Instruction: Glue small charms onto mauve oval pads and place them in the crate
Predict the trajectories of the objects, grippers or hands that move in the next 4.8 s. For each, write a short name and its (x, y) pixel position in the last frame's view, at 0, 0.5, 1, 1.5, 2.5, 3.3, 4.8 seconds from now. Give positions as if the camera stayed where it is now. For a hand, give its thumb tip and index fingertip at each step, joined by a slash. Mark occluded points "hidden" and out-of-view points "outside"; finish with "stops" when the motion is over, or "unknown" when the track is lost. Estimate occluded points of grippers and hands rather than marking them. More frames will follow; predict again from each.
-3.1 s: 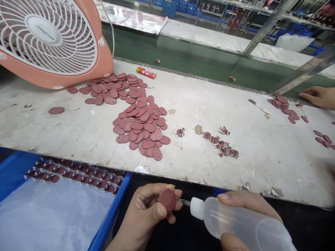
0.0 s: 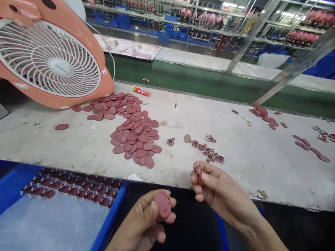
small maroon and white charm: (198, 174) (173, 194) (166, 200) (165, 201) (156, 205) (152, 216) (158, 217)
left hand: (162, 200)/(168, 193) (164, 201)/(171, 204) (164, 199)/(169, 211) (163, 199)/(168, 210) (160, 197)/(163, 208) (160, 206)/(164, 213) unknown
right hand: (199, 173)/(196, 169) (181, 201)/(176, 191) (174, 205)/(167, 200) (173, 209)/(163, 203) (170, 210)/(161, 211) (171, 216)/(162, 223) (167, 216)/(162, 221)

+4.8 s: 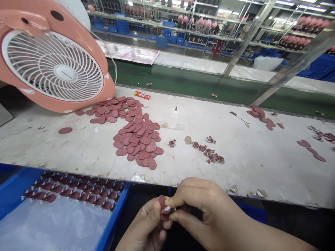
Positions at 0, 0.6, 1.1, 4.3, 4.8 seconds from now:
mauve oval pad: hidden (163, 206) (162, 206) (50, 208) (50, 208)
small maroon and white charm: (167, 211) (166, 209) (166, 208) (55, 205) (56, 205)

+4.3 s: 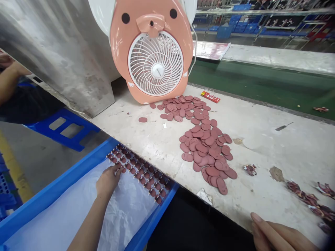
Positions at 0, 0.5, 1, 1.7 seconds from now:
translucent glue bottle: (262, 137) (262, 137) (262, 137) (304, 151)
left hand: (122, 170)/(120, 167) (123, 170)/(120, 167) (115, 166)/(112, 164) (224, 210)/(237, 214)

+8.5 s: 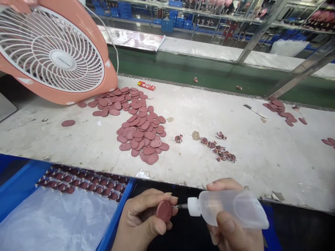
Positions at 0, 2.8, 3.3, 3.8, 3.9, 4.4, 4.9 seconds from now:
translucent glue bottle: (230, 208) (171, 114) stops
mauve oval pad: (164, 211) hidden hidden (172, 201) (173, 205) (175, 211) (174, 208)
small maroon and white charm: (221, 136) (216, 128) (214, 128) (220, 131) (221, 157) (185, 204) (179, 205)
right hand: (217, 208)/(210, 188) (219, 128)/(222, 123) (218, 126)/(219, 122) (218, 134)/(215, 133) (218, 155)/(212, 154) (188, 212)/(186, 206) (184, 210)/(178, 208)

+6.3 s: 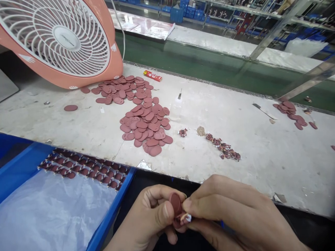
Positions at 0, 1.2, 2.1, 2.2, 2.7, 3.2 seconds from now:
mauve oval pad: (176, 208) (177, 210) (177, 200) (176, 201) (167, 207) (167, 187)
small maroon and white charm: (184, 218) (186, 222) (182, 203) (182, 203) (180, 218) (170, 187)
left hand: (178, 204)/(185, 211) (181, 210)/(186, 211) (179, 191)/(186, 200) (179, 191)/(185, 202) (173, 218)/(175, 192) (163, 177)/(167, 189)
right hand: (189, 218)/(184, 220) (191, 224)/(184, 227) (186, 208)/(184, 212) (186, 208)/(184, 213) (208, 211)/(200, 198) (183, 195)/(176, 182)

